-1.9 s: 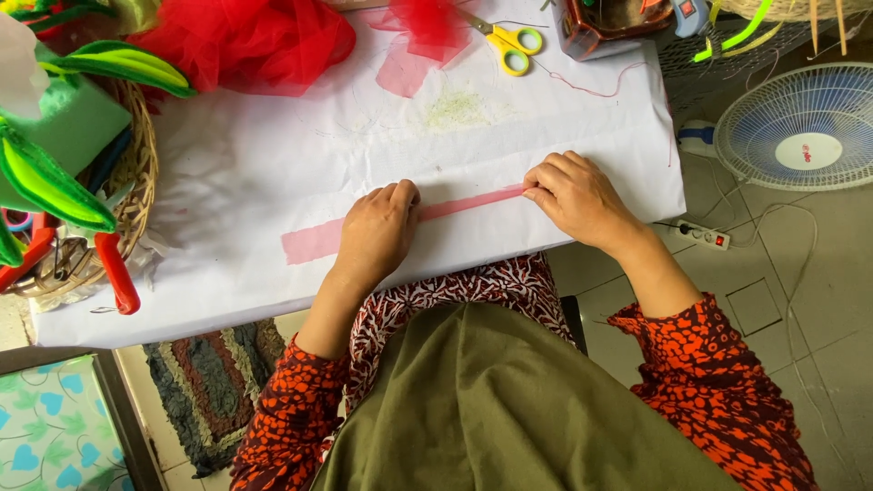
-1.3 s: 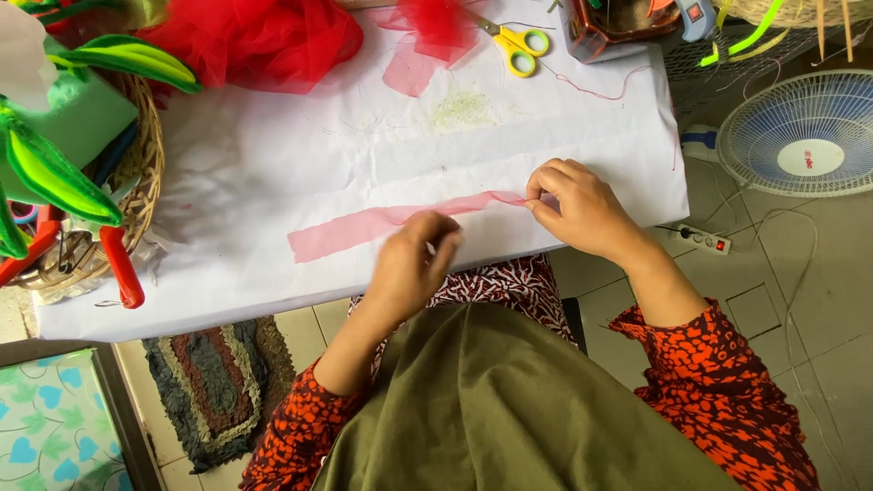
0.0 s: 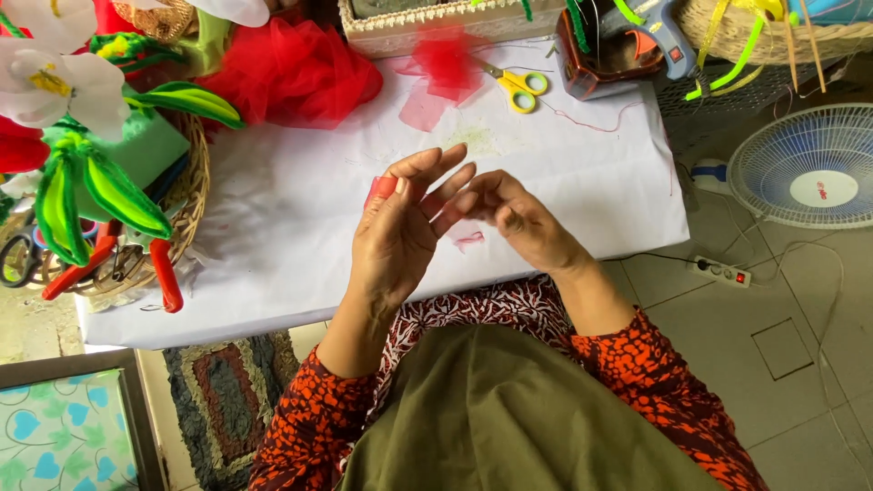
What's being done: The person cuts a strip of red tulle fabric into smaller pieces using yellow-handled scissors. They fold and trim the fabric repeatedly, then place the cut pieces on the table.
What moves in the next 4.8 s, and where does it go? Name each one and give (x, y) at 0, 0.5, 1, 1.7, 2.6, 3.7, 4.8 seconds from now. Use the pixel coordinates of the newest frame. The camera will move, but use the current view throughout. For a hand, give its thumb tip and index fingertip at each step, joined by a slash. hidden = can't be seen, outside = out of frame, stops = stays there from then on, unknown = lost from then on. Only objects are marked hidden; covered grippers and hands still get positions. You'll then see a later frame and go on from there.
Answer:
long red tulle strip: (383, 187) (384, 197) (401, 215) (383, 198) (385, 190) (386, 193) (402, 211)
left hand: (402, 181)/(433, 152) (370, 194)/(403, 190) (441, 205)/(468, 179) (455, 211)/(417, 141) (450, 198)/(417, 151) (445, 197)/(410, 160) (442, 207)/(422, 176)
right hand: (502, 209)/(464, 187) (468, 210)/(469, 198) (493, 227)/(486, 220) (480, 214)/(483, 201) (480, 208)/(476, 210) (482, 209)/(477, 209) (489, 222)/(486, 216)

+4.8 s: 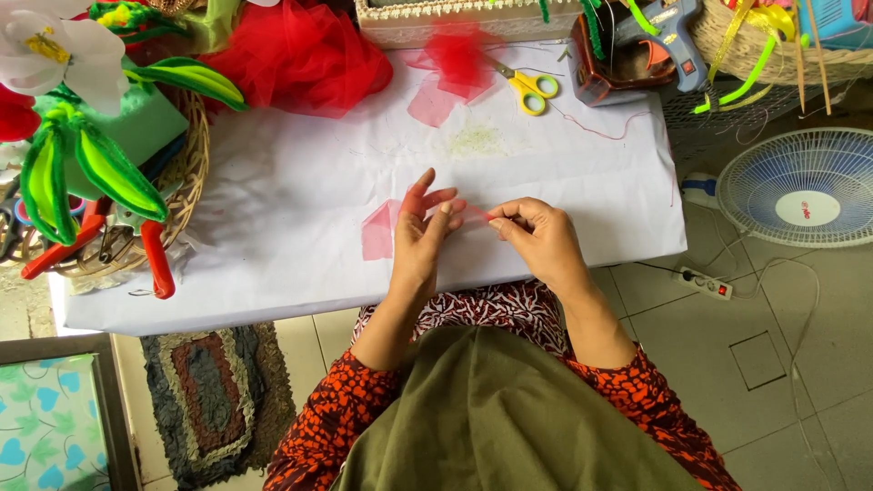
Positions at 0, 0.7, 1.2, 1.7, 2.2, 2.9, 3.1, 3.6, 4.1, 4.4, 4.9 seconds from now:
long red tulle strip: (406, 207) (367, 199) (378, 212) (381, 211) (381, 211) (383, 210) (385, 207) (391, 208) (391, 209) (385, 208) (370, 207)
left hand: (448, 205)/(429, 172) (399, 204)/(395, 230) (452, 211)/(458, 195) (435, 197)/(446, 183) (431, 188)/(442, 177) (438, 183)/(451, 176) (446, 184)/(454, 177) (468, 204)/(447, 174) (472, 208)/(447, 173) (461, 204)/(435, 171) (445, 181)/(419, 150)
right hand: (494, 223)/(491, 217) (459, 215)/(456, 211) (462, 220)/(457, 218) (477, 218)/(466, 215) (472, 231)/(483, 214) (489, 210)/(482, 209) (491, 210)/(482, 213) (490, 212)/(483, 216) (487, 219)/(485, 222) (534, 153)/(534, 145) (534, 90)/(533, 85)

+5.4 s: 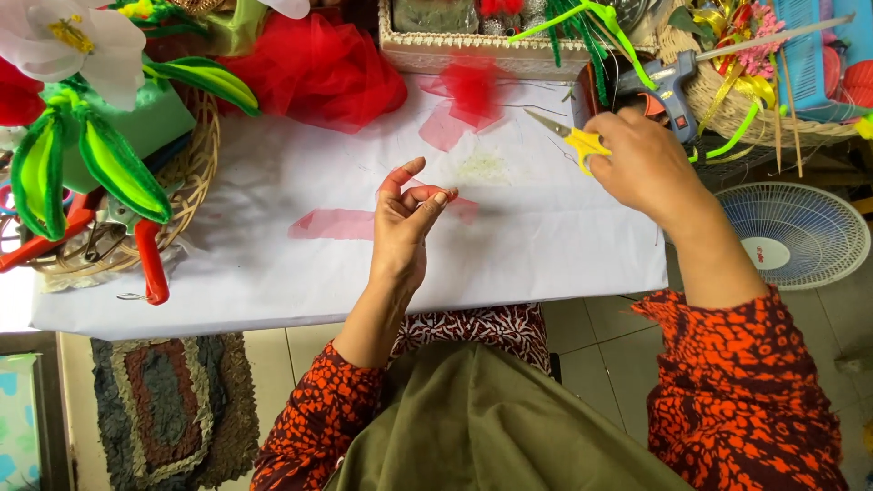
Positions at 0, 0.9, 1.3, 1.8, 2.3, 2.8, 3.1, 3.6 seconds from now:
long red tulle strip: (370, 225) (388, 226) (392, 225) (394, 223) (395, 223) (399, 222) stops
yellow-handled scissors: (576, 138) (533, 308) (527, 295) (523, 285) (524, 282) (529, 285) stops
left hand: (444, 197)/(419, 163) (467, 216)/(428, 172) (471, 219)/(431, 173) (472, 221)/(429, 174) (473, 221)/(430, 172) (480, 227)/(436, 174) (482, 228)/(440, 176) (486, 233)/(443, 177)
right hand: (597, 161)/(592, 136) (551, 335)/(514, 310) (545, 316)/(508, 293) (541, 301)/(507, 277) (542, 301)/(511, 278) (546, 304)/(517, 274) (548, 302)/(515, 275) (550, 303)/(510, 295)

